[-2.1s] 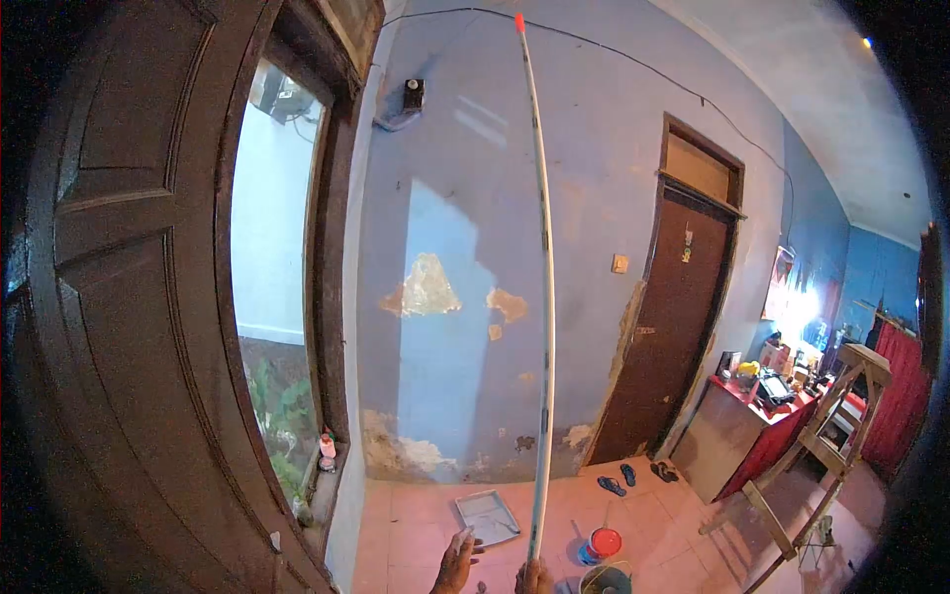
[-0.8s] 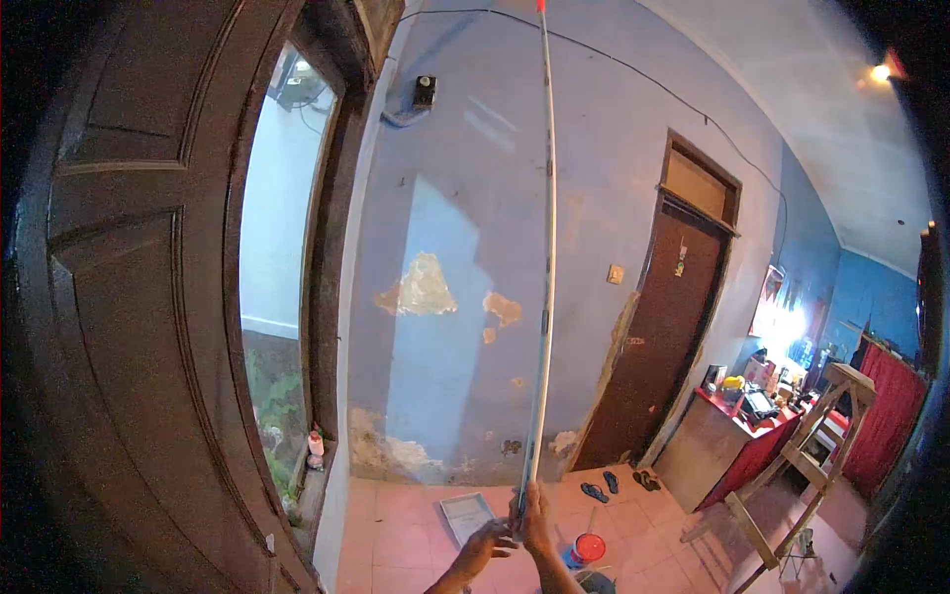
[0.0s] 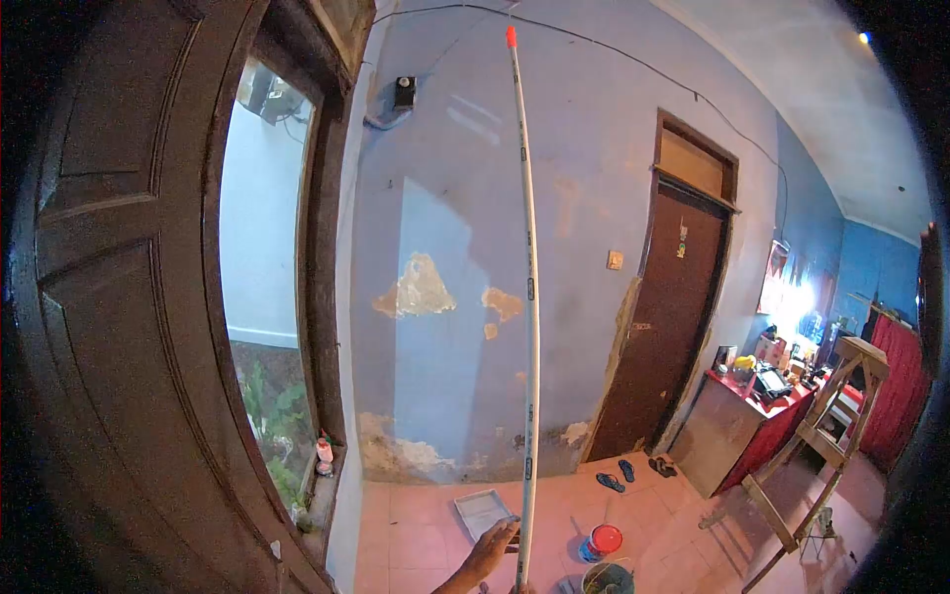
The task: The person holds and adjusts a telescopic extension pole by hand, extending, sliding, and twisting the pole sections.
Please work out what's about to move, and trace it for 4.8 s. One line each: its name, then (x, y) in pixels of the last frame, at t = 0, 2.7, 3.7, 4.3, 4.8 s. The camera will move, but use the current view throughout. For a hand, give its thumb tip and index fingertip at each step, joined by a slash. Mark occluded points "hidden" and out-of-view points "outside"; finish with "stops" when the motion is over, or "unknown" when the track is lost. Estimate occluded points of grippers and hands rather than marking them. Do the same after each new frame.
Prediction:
long white extension pole with paint roller: (534, 319) hidden (497, 260) (482, 262) (469, 263)

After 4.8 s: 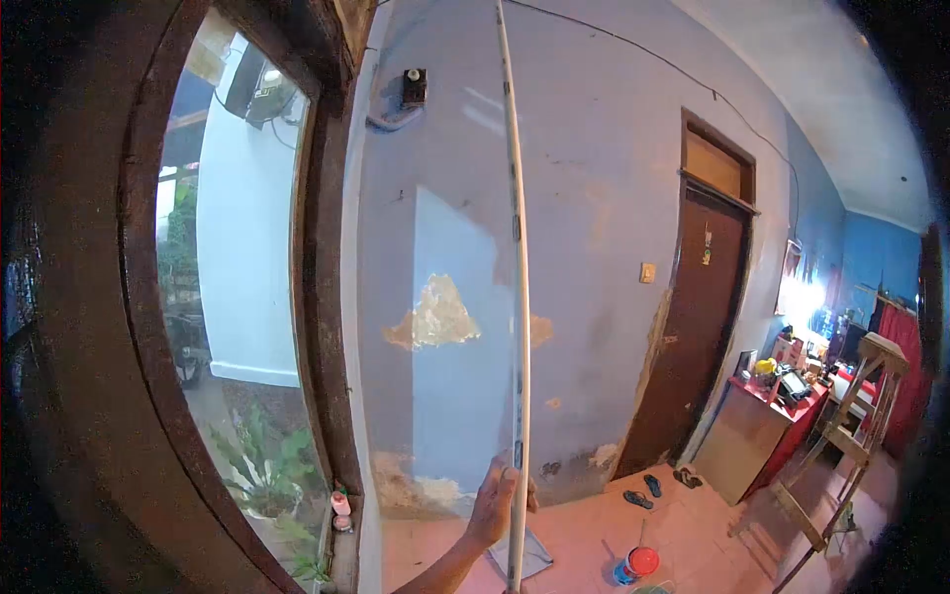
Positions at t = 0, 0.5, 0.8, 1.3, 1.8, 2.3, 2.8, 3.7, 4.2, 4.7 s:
long white extension pole with paint roller: (524, 297) (560, 284) (559, 270) (528, 302) (544, 308) (553, 281) (524, 279) (501, 314) (518, 320) (522, 330)
left hand: (512, 471)/(521, 456) (490, 479)/(501, 462) (491, 484)/(500, 467) (496, 488)/(506, 472) (512, 494)/(528, 483) (510, 493)/(525, 482) (488, 494)/(505, 484) (510, 469)/(526, 467) (523, 494)/(535, 497) (529, 486)/(538, 490)
right hand: (513, 588)/(505, 593) (555, 512)/(538, 516) (556, 490)/(546, 505) (517, 591)/(523, 579) outside/(537, 590) (549, 511)/(549, 503) (516, 539)/(522, 522) (547, 546)/(547, 538) (544, 541)/(542, 536) (531, 586)/(529, 583)

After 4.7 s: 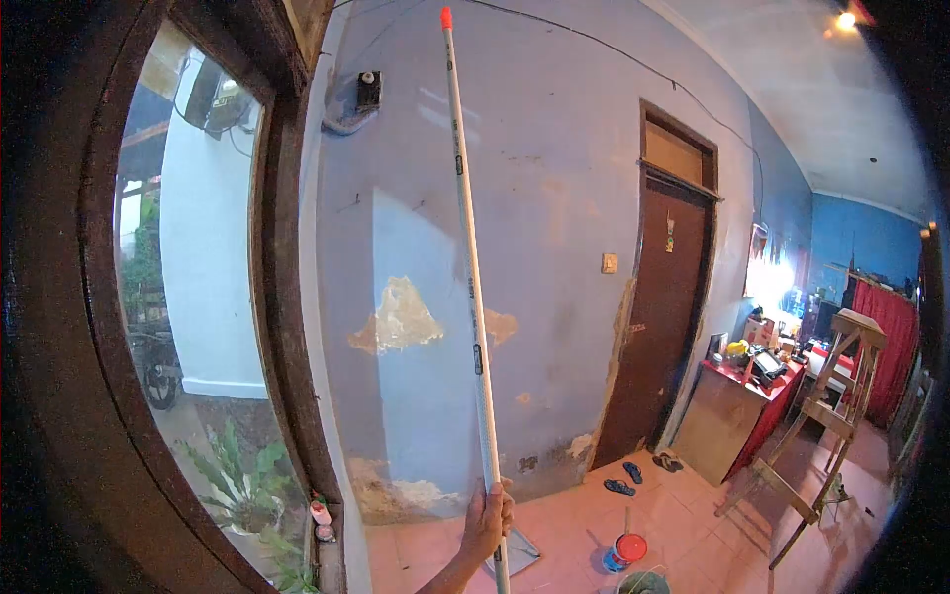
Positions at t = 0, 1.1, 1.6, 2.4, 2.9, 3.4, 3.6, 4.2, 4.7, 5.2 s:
long white extension pole with paint roller: (479, 327) hidden (513, 317) (678, 327) (743, 364) (789, 433) (800, 439) (874, 438) hidden hidden

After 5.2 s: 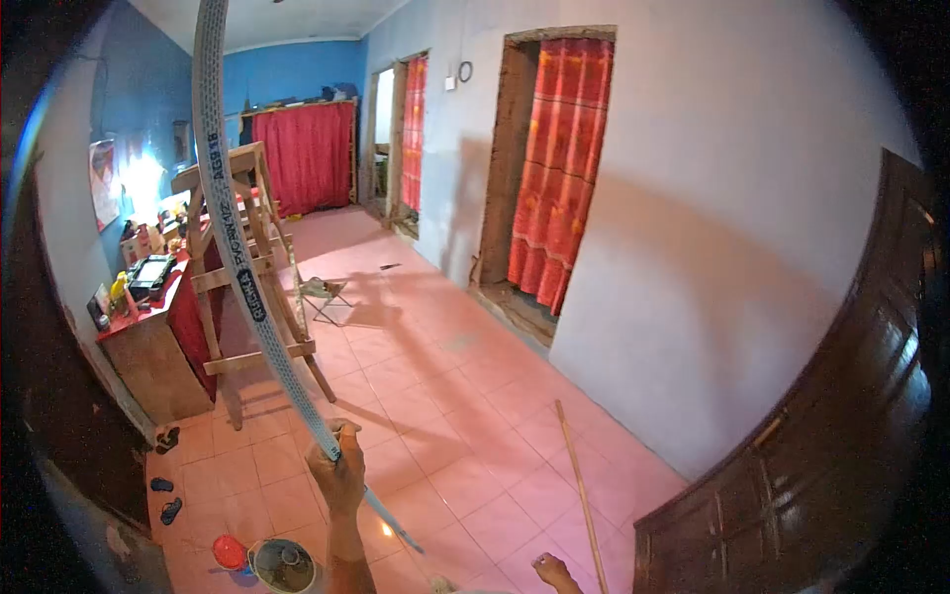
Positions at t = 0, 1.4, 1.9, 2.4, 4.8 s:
long white extension pole with paint roller: (249, 294) (277, 347) (268, 476) (331, 513) hidden
left hand: (346, 429)/(353, 435) (465, 482)/(464, 493) (537, 515)/(543, 522) (565, 474)/(573, 484) unknown
right hand: (529, 562)/(537, 561) (401, 426)/(385, 442) (361, 471)/(365, 483) (374, 503)/(383, 506) unknown

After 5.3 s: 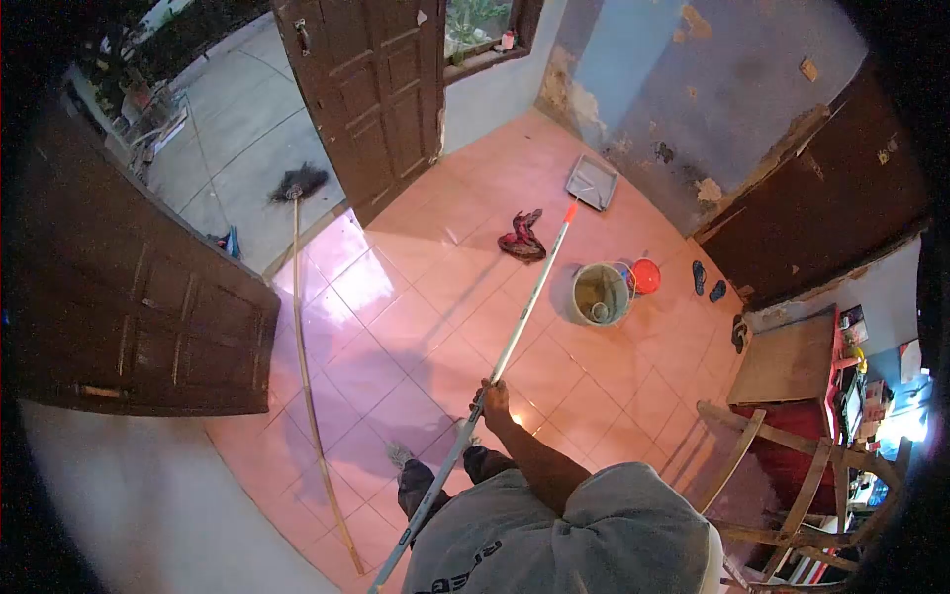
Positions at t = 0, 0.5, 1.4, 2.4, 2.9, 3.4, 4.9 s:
long white extension pole with paint roller: hidden (511, 354) (527, 345) (526, 358) (509, 382) (495, 391) (505, 378)

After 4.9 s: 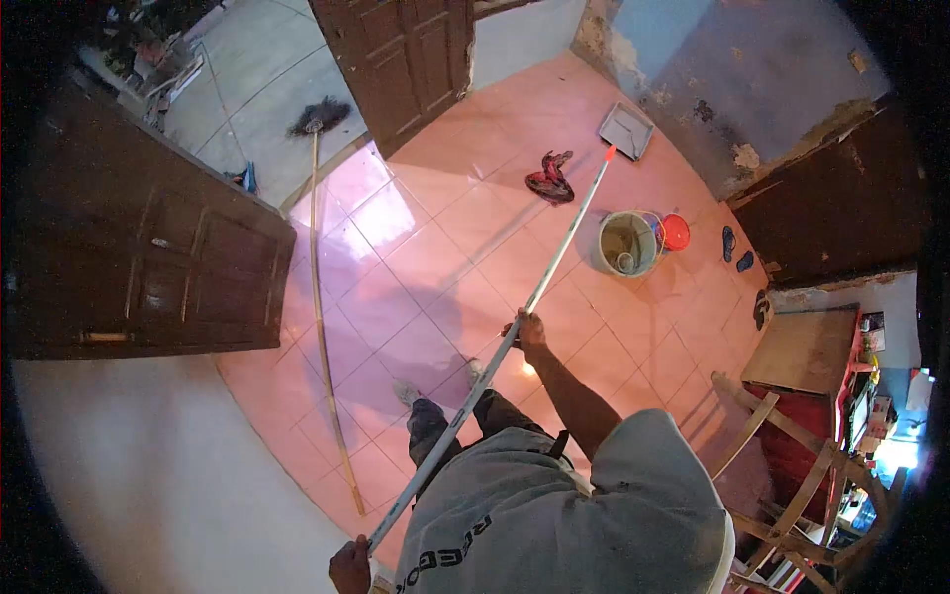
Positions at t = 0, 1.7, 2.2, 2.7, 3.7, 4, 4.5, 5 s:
long white extension pole with paint roller: (522, 318) hidden hidden hidden outside outside outside outside

